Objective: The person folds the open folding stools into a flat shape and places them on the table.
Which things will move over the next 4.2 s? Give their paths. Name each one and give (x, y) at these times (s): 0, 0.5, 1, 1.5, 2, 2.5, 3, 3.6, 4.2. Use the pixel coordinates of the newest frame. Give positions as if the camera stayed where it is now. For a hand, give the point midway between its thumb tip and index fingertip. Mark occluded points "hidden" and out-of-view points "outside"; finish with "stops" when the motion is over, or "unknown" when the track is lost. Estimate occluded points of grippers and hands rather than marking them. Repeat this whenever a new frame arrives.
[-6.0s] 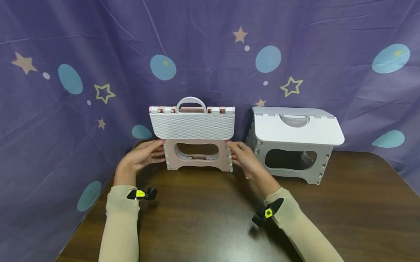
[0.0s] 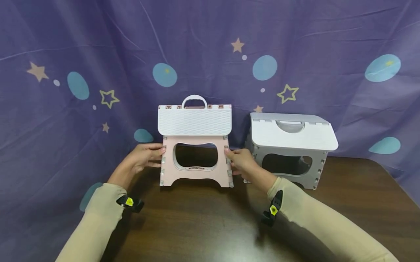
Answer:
pink and white folding stool: (196, 143) (194, 144) (195, 146) (194, 148) (194, 149) (194, 151) (193, 153) stops
left hand: (162, 149) (160, 148) (161, 148) (160, 150) (161, 151) (161, 152) (161, 155) stops
right hand: (222, 152) (220, 153) (220, 155) (219, 157) (218, 159) (218, 160) (217, 162) (217, 164) (215, 165)

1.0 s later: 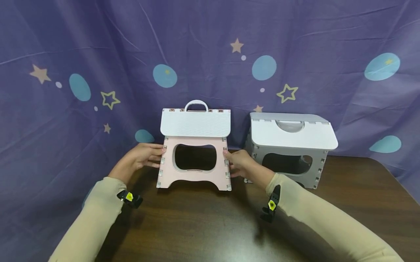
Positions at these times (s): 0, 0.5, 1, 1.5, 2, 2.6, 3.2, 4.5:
pink and white folding stool: (195, 146) (194, 148) (194, 149) (194, 151) (194, 153) (193, 155) (193, 156) (191, 161)
left hand: (161, 149) (161, 150) (161, 151) (162, 153) (161, 155) (161, 157) (160, 157) (160, 162)
right hand: (221, 155) (219, 157) (218, 159) (218, 159) (217, 162) (217, 164) (216, 165) (213, 171)

